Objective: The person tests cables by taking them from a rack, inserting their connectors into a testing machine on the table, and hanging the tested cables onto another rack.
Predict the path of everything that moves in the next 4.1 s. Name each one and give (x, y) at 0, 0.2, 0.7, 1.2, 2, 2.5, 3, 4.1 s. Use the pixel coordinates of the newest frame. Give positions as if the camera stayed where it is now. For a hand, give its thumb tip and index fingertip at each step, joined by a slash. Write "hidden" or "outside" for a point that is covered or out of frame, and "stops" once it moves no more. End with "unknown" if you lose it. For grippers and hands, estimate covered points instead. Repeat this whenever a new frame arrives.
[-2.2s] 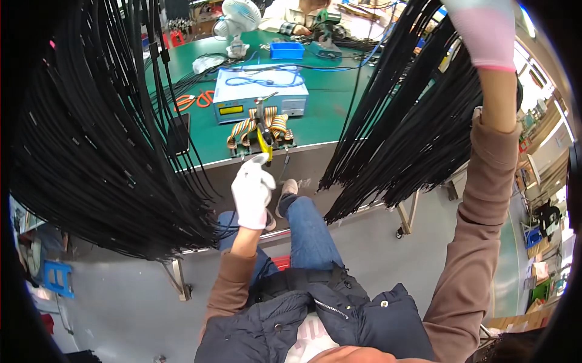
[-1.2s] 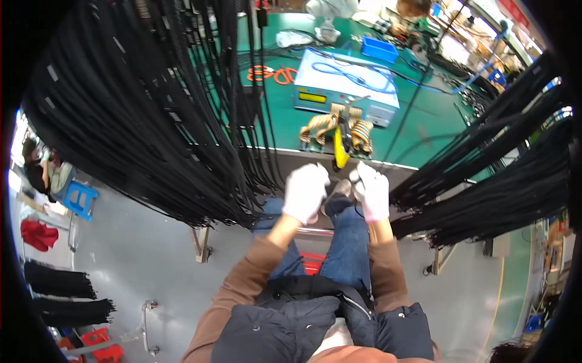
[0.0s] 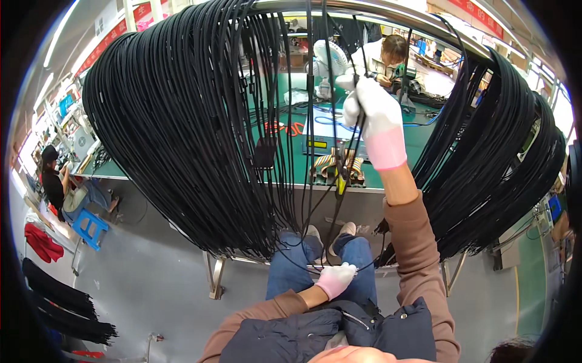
black braided cable: (359, 118) (348, 113) (350, 115) (361, 125) (384, 136) (364, 144) (379, 131) (378, 107)
black braided cable: (331, 113) (322, 113) (310, 114) (315, 115) (363, 124) (364, 137) (372, 135) (350, 82)
left hand: (350, 271)/(346, 271) (350, 273)/(346, 272) (347, 274)/(343, 272) (349, 275)/(343, 275) (344, 276)/(338, 277) (347, 282)/(345, 265) (346, 283)/(342, 271) (290, 232)/(290, 213)
right hand: (355, 85)/(338, 88) (377, 82)/(367, 72) (353, 64)/(333, 60) (338, 89)/(320, 91) (376, 91)/(361, 86) (339, 78)/(327, 74) (388, 68)/(377, 60) (270, 54)/(267, 70)

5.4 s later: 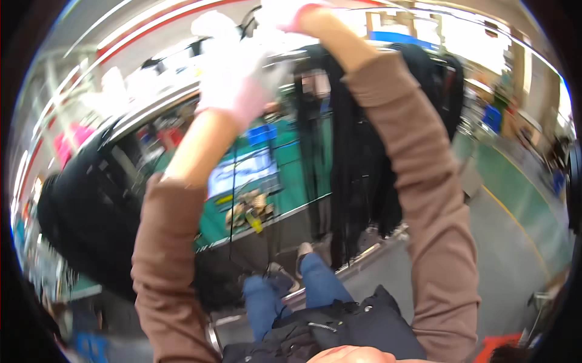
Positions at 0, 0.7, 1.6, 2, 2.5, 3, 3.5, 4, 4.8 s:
black braided cable: hidden hidden hidden (285, 167) (271, 170) (286, 187) stops
bundle of black cables: (359, 154) (359, 154) (359, 154) (359, 154) (359, 154) (359, 154) (356, 183) (376, 181) (355, 165)
left hand: (288, 75)/(279, 53) (233, 84)/(222, 63) (182, 169)/(168, 131) (261, 206)/(260, 180) (268, 205)/(264, 185) (304, 223)/(301, 202) (350, 217)/(343, 195) (289, 195)/(273, 177) (241, 80)/(234, 69)
right hand: (269, 14)/(287, 14) (460, 52)/(459, 47) (338, 61)/(345, 45) (300, 49)/(299, 37) (333, 51)/(333, 22) (367, 169)/(379, 151) (367, 198)/(369, 176) (366, 197)/(364, 189) (342, 168)/(339, 162)

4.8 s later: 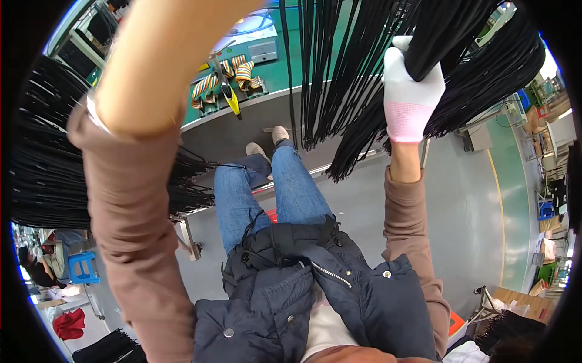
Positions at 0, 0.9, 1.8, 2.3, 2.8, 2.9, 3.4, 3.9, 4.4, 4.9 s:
black braided cable: (288, 68) (292, 13) (276, 29) (283, 17) hidden hidden hidden hidden hidden hidden
bundle of black cables: (423, 59) (425, 42) (392, 38) (409, 37) (407, 40) (409, 44) (400, 46) stops
black braided cable: hidden hidden hidden hidden (266, 6) (245, 11) (226, 6) (288, 45) (277, 77) (214, 98)
right hand: (397, 54)/(395, 43) (456, 35)/(444, 17) unknown

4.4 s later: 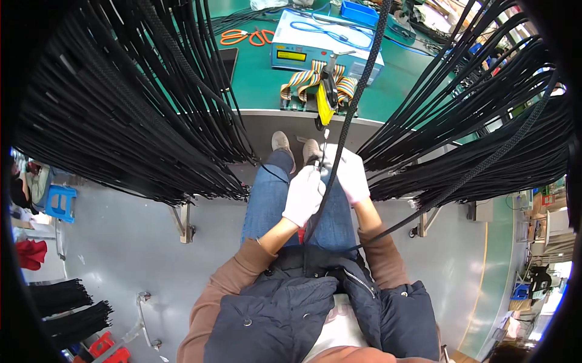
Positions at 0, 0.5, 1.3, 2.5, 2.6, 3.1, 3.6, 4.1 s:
black braided cable: (355, 100) (272, 92) (296, 90) (193, 14) (193, 14) (193, 14) (193, 14) (172, 113)
black braided cable: hidden hidden hidden hidden hidden (425, 62) (392, 63) (371, 74)
left hand: (316, 174)/(324, 175) (300, 129)/(310, 127) (292, 122)/(303, 119) (287, 122)/(307, 106) (332, 109)/(349, 95) (384, 41)/(394, 30) (370, 144)/(377, 139) (293, 115)/(300, 118)
right hand: (329, 160)/(323, 155) (343, 137)/(338, 130) (338, 136)/(333, 135) unknown

